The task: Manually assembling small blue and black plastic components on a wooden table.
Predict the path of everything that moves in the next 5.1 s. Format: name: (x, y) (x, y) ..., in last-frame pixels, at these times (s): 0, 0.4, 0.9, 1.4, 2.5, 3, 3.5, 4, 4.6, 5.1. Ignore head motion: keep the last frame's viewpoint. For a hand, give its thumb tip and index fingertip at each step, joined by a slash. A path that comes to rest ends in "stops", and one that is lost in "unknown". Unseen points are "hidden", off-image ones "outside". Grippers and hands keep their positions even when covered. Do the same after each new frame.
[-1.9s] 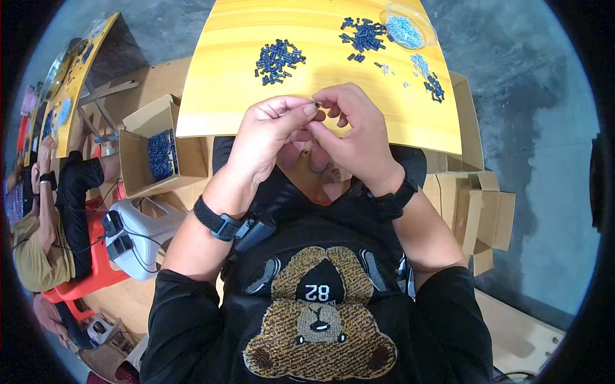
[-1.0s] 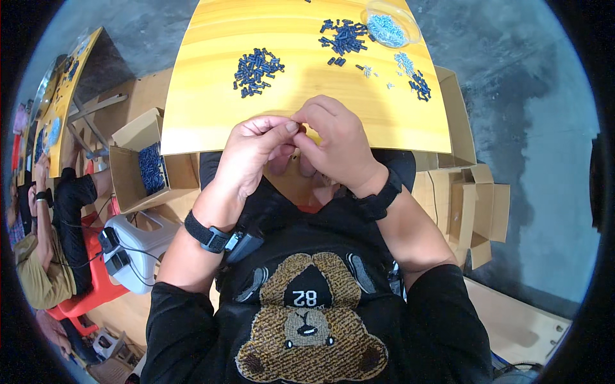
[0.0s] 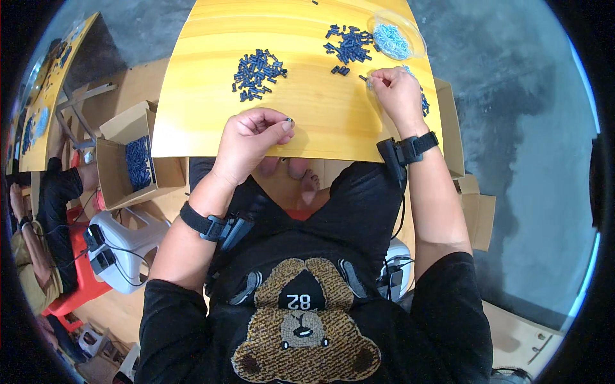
small black plastic pin: (362, 78) (359, 75) hidden hidden (331, 111) (326, 121) (323, 126) hidden hidden (322, 132)
right hand: (375, 79)/(376, 78) (367, 77)/(368, 77) (366, 87)/(366, 89) (362, 104)/(365, 105) (336, 112)/(337, 109) (332, 120)/(332, 117) (328, 126)/(327, 119) (325, 128)/(324, 125) stops

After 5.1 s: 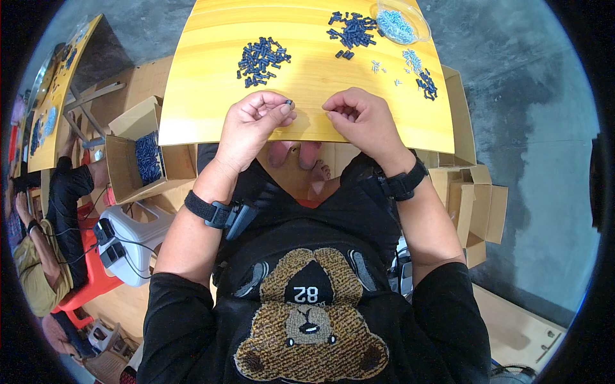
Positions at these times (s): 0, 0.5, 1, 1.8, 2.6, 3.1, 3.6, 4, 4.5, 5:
black plastic housing with blue insert: (289, 102) (288, 102) (288, 102) (289, 103) (293, 103) (290, 103) (298, 106) (299, 109) (300, 111) (304, 112)
small black plastic pin: (327, 112) (332, 111) (327, 106) (323, 104) (325, 106) (320, 91) (303, 102) (303, 107) stops
left hand: (286, 107)/(288, 104) (286, 108)/(288, 103) (286, 108)/(288, 103) (286, 109)/(288, 104) (293, 111)/(295, 107) (287, 108)/(290, 104) (292, 113)/(295, 107) (293, 116)/(297, 113) (295, 117)/(300, 115) (299, 118)/(302, 116)
right hand: (332, 114)/(330, 109) (333, 116)/(330, 109) (333, 111)/(332, 107) (330, 109)/(330, 107) (332, 111)/(335, 110) (328, 97)/(326, 94) (310, 97)/(304, 94) (308, 103)/(302, 101) stops

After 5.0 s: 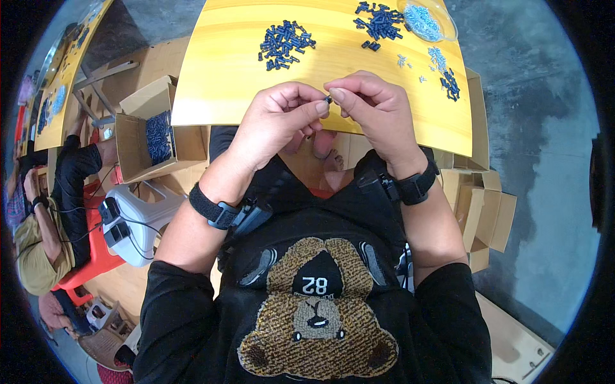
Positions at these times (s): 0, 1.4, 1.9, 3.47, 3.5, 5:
black plastic housing with blue insert: (328, 100) (334, 104) (332, 114) hidden hidden (337, 109)
left hand: (323, 106)/(325, 104) (326, 108)/(333, 110) (325, 113)/(332, 118) (318, 129)/(329, 130) (318, 129)/(330, 130) (316, 97)/(331, 105)
right hand: (335, 93)/(331, 90) (330, 127)/(333, 88) (333, 128)/(332, 101) (327, 144)/(337, 142) (327, 144)/(336, 142) (337, 119)/(340, 95)

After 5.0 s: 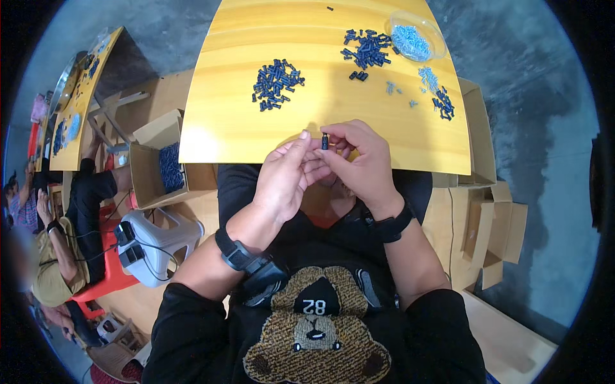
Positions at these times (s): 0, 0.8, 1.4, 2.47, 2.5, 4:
black plastic housing with blue insert: (325, 145) (316, 157) hidden hidden hidden hidden
small black plastic pin: (325, 136) (315, 153) hidden hidden hidden hidden
black plastic housing: (353, 75) (353, 75) (353, 75) (353, 75) (353, 75) (335, 127)
left hand: (305, 135)/(320, 141) (313, 157)/(323, 159) (149, 176)/(160, 177) (285, 128)/(288, 126) (285, 129)/(288, 127) (292, 130)/(291, 122)
right hand: (326, 154)/(327, 131) (322, 170)/(320, 150) (327, 167)/(326, 162) (332, 154)/(332, 150) (336, 148)/(337, 144) (335, 118)/(337, 117)

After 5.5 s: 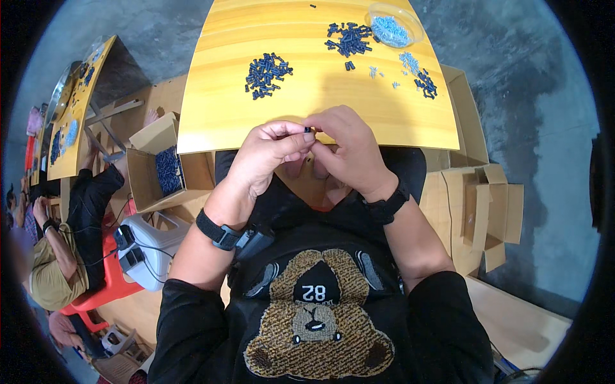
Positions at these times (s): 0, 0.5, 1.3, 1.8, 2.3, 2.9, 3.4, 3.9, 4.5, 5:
black plastic housing: (307, 130) (309, 120) (310, 108) (306, 105) (305, 104) (305, 106) (313, 116) (312, 122) (314, 126) (319, 130)
small light blue plastic insert: hidden hidden hidden hidden hidden (333, 107) (319, 117) (319, 122) (321, 126) (324, 129)
left hand: (307, 135)/(308, 132) (307, 120)/(312, 117) (309, 118)/(307, 114) (309, 116)/(306, 113) (308, 114)/(305, 112) (308, 114)/(306, 110) (312, 124)/(311, 119) (311, 130)/(311, 122) (312, 133)/(312, 124) (316, 135)/(316, 126)
right hand: (317, 140)/(312, 125) (319, 130)/(313, 115) (389, 98)/(390, 96) (382, 78)/(383, 81) (382, 80)/(383, 83) (344, 108)/(346, 106) (328, 118)/(331, 117) (329, 123)/(331, 122) stops

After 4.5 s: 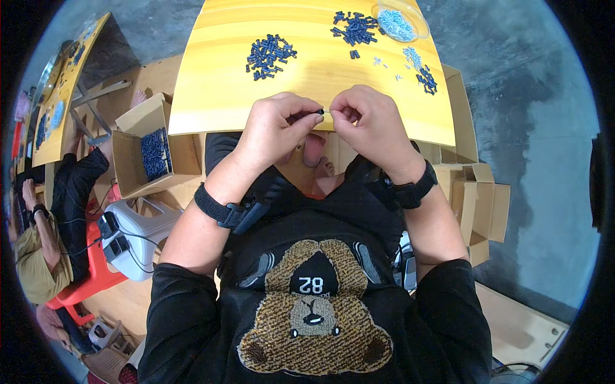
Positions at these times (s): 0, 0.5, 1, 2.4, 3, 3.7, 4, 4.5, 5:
black plastic housing: (320, 111) (325, 115) (316, 103) (303, 89) (297, 91) (294, 92) (293, 93) (293, 92) (300, 95)
small light blue plastic insert: (326, 112) (328, 115) (318, 102) (305, 89) (299, 91) (296, 92) (294, 93) (295, 93) (302, 95)
left hand: (315, 119)/(315, 110) (319, 121)/(320, 112) (314, 110)/(315, 108) (299, 92)/(302, 94) (295, 95)/(298, 94) (291, 96)/(294, 94) (289, 96)/(292, 94) (290, 99)/(294, 95) (298, 100)/(300, 97)
right hand: (337, 114)/(341, 113) (335, 114)/(338, 113) (330, 115)/(329, 101) (374, 79)/(377, 73) (356, 97)/(354, 85) (357, 97)/(355, 84) (356, 97)/(353, 85) (355, 97)/(352, 85) (361, 99)/(357, 85)

